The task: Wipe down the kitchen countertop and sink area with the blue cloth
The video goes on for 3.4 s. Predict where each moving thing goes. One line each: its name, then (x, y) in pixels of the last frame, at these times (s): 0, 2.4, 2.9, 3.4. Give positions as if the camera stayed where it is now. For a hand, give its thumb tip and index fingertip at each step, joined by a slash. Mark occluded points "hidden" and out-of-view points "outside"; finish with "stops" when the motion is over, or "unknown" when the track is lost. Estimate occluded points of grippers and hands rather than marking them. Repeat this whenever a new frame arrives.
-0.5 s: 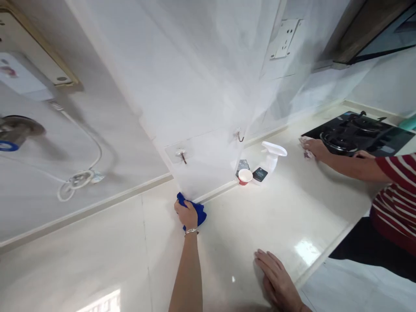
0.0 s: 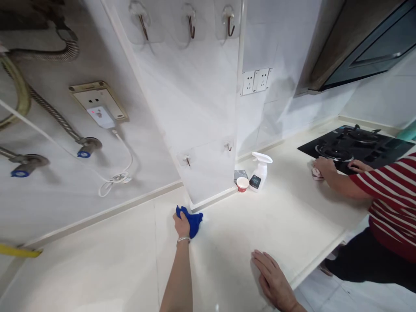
left hand: (182, 212)/(179, 213) (190, 202)/(189, 202) (188, 192)/(187, 192) (188, 194)/(186, 194)

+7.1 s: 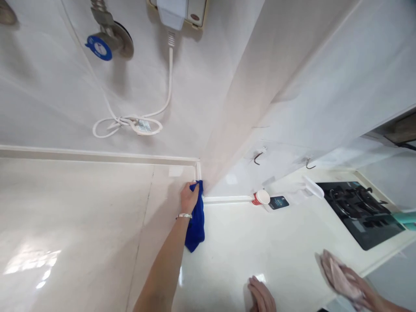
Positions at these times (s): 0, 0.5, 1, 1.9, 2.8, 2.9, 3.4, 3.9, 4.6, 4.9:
blue cloth: (196, 221) (195, 200) (192, 207) (199, 228) (237, 276) (247, 275) (247, 262) (245, 257) (243, 260) (243, 260)
white spray bottle: (292, 196) (292, 196) (292, 196) (292, 196) (292, 196) (292, 196) (292, 196) (292, 196) (290, 188) (297, 186)
left hand: (198, 184)/(196, 185) (197, 168)/(195, 167) (197, 179)/(196, 177) (198, 197)/(195, 195) (263, 259)/(256, 251) (277, 262)/(267, 253) (226, 241)/(217, 233) (204, 237)/(199, 234) (206, 236)/(199, 233) (202, 236)/(195, 234)

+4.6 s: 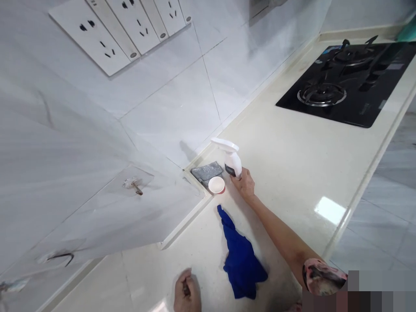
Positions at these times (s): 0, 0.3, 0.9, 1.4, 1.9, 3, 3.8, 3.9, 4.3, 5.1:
blue cloth: (241, 258) (241, 258) (241, 258) (240, 267) (223, 220) (215, 184) (218, 196) (214, 190) (218, 187) (221, 189)
red paper cup: (217, 185) (217, 185) (235, 186) (244, 176) stops
silver scouring pad: (206, 172) (206, 172) (206, 172) (206, 172) (206, 172) (206, 172) (206, 172) (206, 172) (206, 172) (217, 164)
left hand: (188, 277)/(187, 273) (188, 278)/(186, 275) (187, 279)/(186, 276) (188, 277)/(187, 275) (175, 270)/(167, 269) (171, 233)/(160, 240) (168, 237)/(157, 243) stops
right hand: (231, 176)/(237, 170) (232, 184)/(237, 178) (242, 186)/(244, 181) (223, 233)/(218, 220) (207, 191)/(205, 187) (190, 173)/(187, 174) (193, 178)/(191, 178) (189, 174)/(187, 173) (193, 178)/(191, 179) (201, 170)/(199, 168)

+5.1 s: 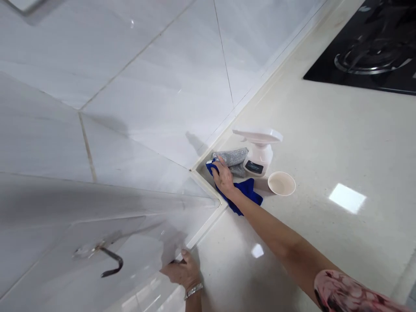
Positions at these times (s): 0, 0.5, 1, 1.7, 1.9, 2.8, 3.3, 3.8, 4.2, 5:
blue cloth: (239, 192) (245, 194) (229, 184) (239, 186) (235, 185) (239, 188) (230, 186) (230, 188) (246, 192) (265, 211)
right hand: (213, 169)/(209, 167) (219, 195)/(217, 195) (195, 171)/(193, 170) (208, 176)/(205, 176) (205, 172)/(201, 173) (209, 179)/(204, 179) (203, 172)/(196, 172) (205, 176)/(201, 174) (218, 187)/(213, 189) (222, 198)/(218, 198)

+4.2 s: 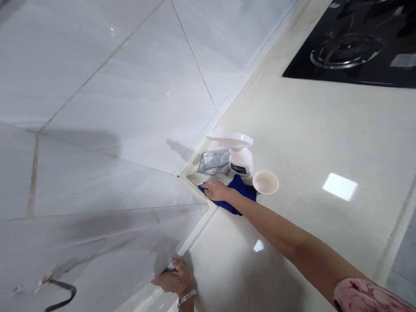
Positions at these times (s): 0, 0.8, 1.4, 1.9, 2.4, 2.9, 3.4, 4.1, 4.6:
blue cloth: (234, 194) (252, 212) (242, 197) (255, 199) (255, 196) (253, 196) (251, 197) (250, 195) (252, 201)
right hand: (206, 191)/(202, 193) (209, 202)/(206, 203) (209, 190)/(205, 191) (223, 203)/(221, 203) (212, 191)/(213, 194) (215, 194)/(214, 192) (216, 192)/(212, 191) (211, 189)/(207, 188) (222, 198)/(218, 199)

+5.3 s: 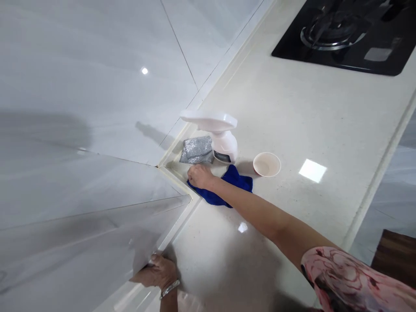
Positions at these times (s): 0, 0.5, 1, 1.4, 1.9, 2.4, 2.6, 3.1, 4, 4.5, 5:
blue cloth: (228, 186) (234, 189) (233, 188) (235, 187) (252, 196) (254, 196) (247, 194) (253, 205) (245, 190) (244, 190) (240, 192)
right hand: (195, 180)/(191, 181) (200, 184)/(198, 186) (195, 180)/(196, 185) (192, 179)/(190, 180) (213, 218)/(212, 210) (210, 190)/(206, 189) (205, 197)/(200, 195) (214, 197)/(206, 193) (203, 191)/(202, 189) (199, 185)/(197, 185) (209, 194)/(204, 195)

